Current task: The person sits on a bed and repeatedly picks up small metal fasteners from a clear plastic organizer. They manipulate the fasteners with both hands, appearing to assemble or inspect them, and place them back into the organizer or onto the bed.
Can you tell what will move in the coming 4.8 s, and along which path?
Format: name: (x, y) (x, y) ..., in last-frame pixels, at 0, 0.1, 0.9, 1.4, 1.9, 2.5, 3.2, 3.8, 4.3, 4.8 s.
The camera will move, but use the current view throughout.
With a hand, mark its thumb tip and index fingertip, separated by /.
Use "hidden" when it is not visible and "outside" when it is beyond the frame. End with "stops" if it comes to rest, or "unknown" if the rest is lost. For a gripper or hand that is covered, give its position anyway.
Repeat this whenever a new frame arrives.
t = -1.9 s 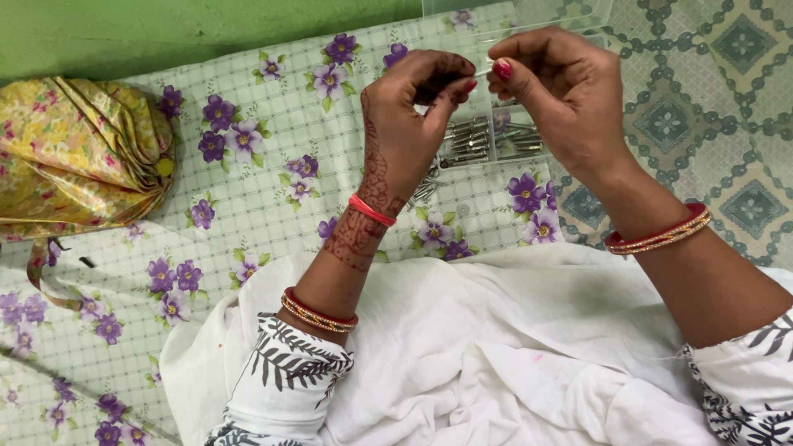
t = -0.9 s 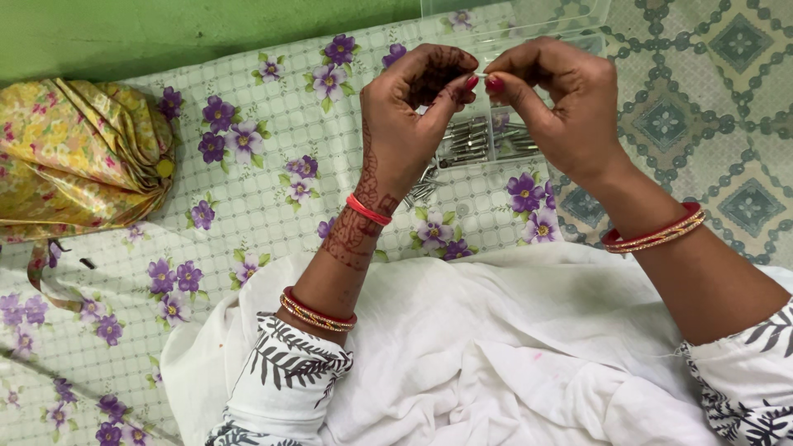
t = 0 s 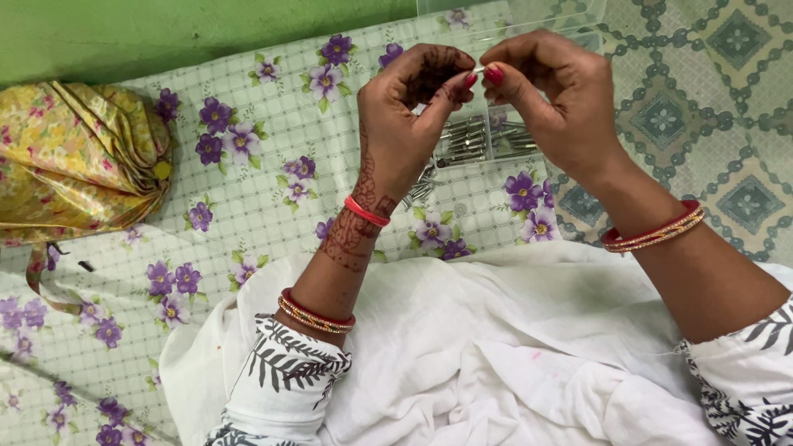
small silver screw: (478, 69) (483, 65) (475, 74) (479, 75) (479, 70) (477, 76) (493, 79) hidden hidden hidden
left hand: (461, 73)/(469, 61) (459, 74)/(464, 60) (460, 79)/(465, 65) (461, 77)/(466, 63) (467, 77)/(467, 65) (464, 80)/(464, 66) (474, 90)/(473, 67) (462, 79)/(464, 70) (462, 88)/(463, 80) (453, 99)/(446, 92)
right hand: (495, 73)/(489, 63) (493, 74)/(488, 74) (489, 86)/(488, 76) (492, 74)/(486, 71) (493, 74)/(498, 67) (487, 79)/(482, 72) (520, 73)/(514, 69) (574, 80)/(576, 85) (589, 89)/(564, 90) (596, 96)/(558, 91)

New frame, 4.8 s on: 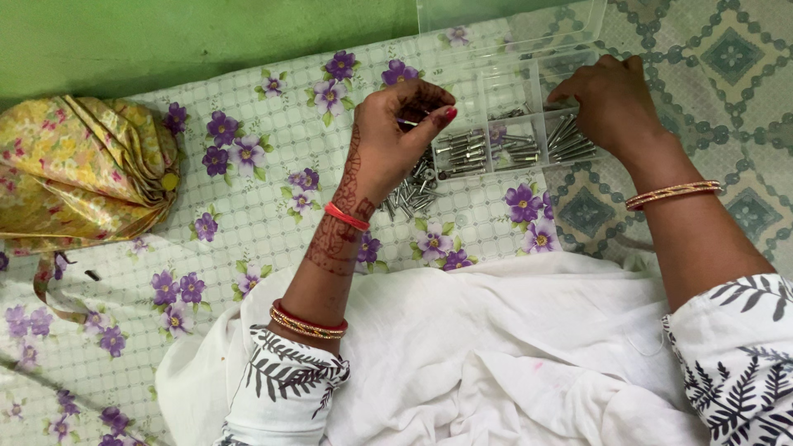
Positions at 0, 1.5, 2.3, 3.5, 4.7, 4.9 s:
small silver screw: hidden hidden (471, 91) (486, 85) stops
left hand: (452, 110)/(446, 104) (390, 181)/(391, 168) (453, 94)/(456, 88) (466, 93)/(472, 82) stops
right hand: (591, 109)/(555, 104) (555, 64)/(542, 60) (475, 119)/(471, 86) (494, 87)/(486, 83) (492, 83)/(498, 82) (495, 88)/(496, 86)

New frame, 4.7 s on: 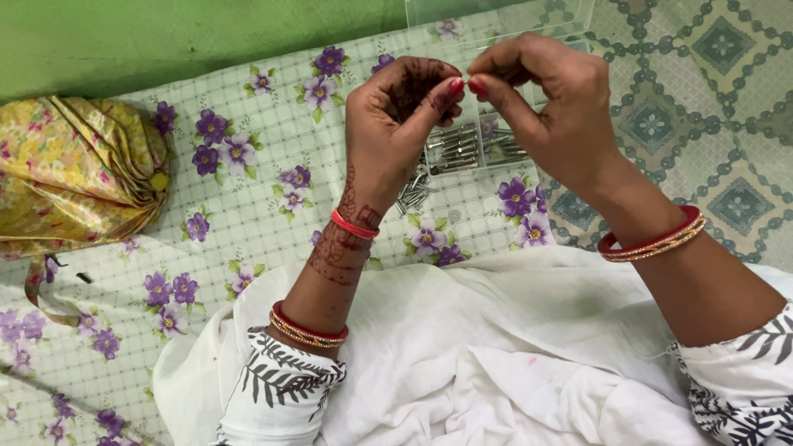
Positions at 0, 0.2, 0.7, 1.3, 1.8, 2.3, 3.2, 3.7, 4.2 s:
small silver screw: (466, 79) (470, 81) (466, 82) (463, 84) (470, 79) (486, 63) hidden hidden hidden
left hand: (450, 85)/(454, 77) (453, 86)/(457, 74) (451, 86)/(455, 79) (451, 90)/(457, 77) (449, 87)/(456, 71) (459, 95)/(450, 63) (397, 157)/(384, 133) (384, 171)/(377, 166) (392, 153)/(388, 148)
right hand: (477, 80)/(483, 78) (480, 85)/(481, 82) (476, 86)/(484, 82) (475, 86)/(479, 78) (483, 79)/(480, 71) (496, 65)/(499, 62) (522, 95)/(524, 93) (524, 64)/(519, 63) (513, 50)/(510, 46)

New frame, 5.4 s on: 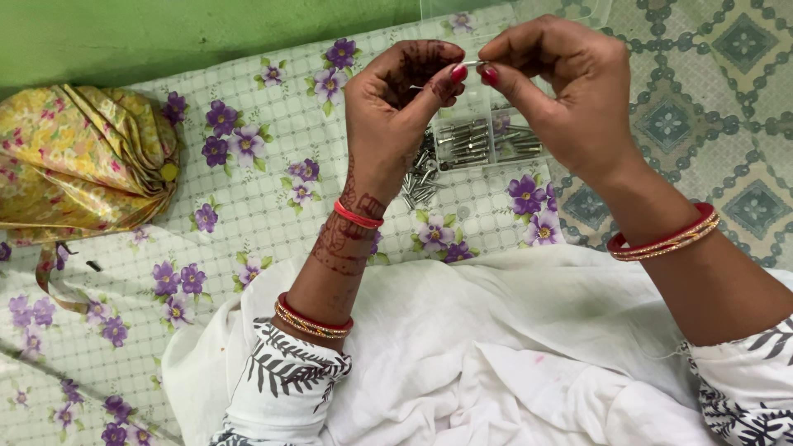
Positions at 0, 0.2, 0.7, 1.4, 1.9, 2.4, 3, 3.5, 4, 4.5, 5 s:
right hand: (487, 66)/(487, 49) (491, 66)/(483, 54) (490, 71)/(485, 58) (485, 79)/(476, 67) (484, 79)/(478, 63) (487, 68)/(488, 59) (493, 81)/(492, 51) (493, 78)/(489, 52) (499, 77)/(489, 66) (481, 80)/(480, 65) (490, 73)/(489, 62)

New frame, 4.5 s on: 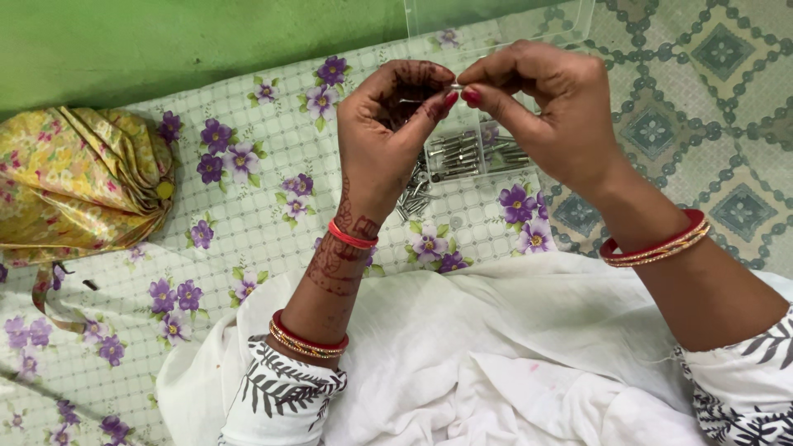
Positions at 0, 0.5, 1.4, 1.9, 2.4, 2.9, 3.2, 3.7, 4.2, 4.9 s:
small silver screw: (456, 87) (461, 79) (455, 83) (462, 84) (477, 60) hidden hidden hidden hidden hidden
left hand: (445, 91)/(444, 77) (445, 91)/(444, 75) (448, 89)/(442, 69) (448, 90)/(450, 73) (450, 86)/(445, 68) (371, 186)/(356, 163) (374, 196)/(356, 170) (361, 177)/(359, 171) (364, 162)/(366, 163) (439, 91)/(441, 70)
right hand: (467, 90)/(465, 76) (475, 84)/(473, 73) (473, 93)/(469, 77) (471, 88)/(473, 79) (502, 57)/(501, 55) (573, 73)/(566, 69) (568, 85)/(558, 83) (548, 68)/(546, 65) (510, 73)/(506, 65) (477, 77)/(471, 93)

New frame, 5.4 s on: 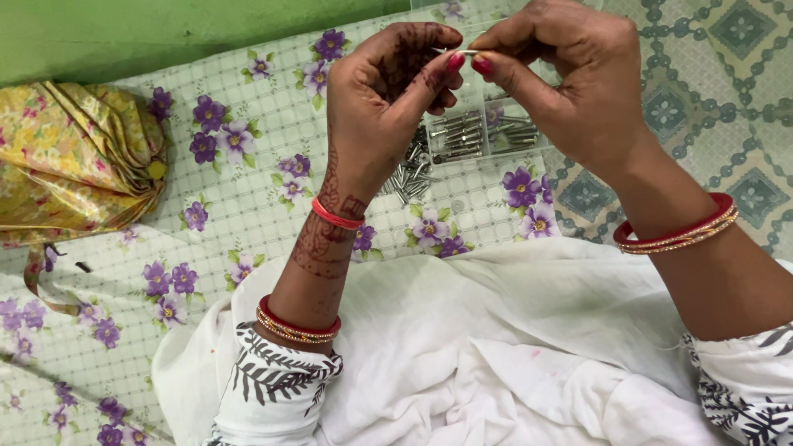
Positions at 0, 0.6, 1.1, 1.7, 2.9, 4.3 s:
small silver screw: (463, 52) (468, 55) (469, 50) (474, 52) (470, 52) (513, 13)
right hand: (485, 55)/(483, 51) (487, 53)/(488, 52) (489, 56)/(490, 47) (490, 51)/(495, 45) (487, 51)/(493, 41) (544, 15)/(543, 20)

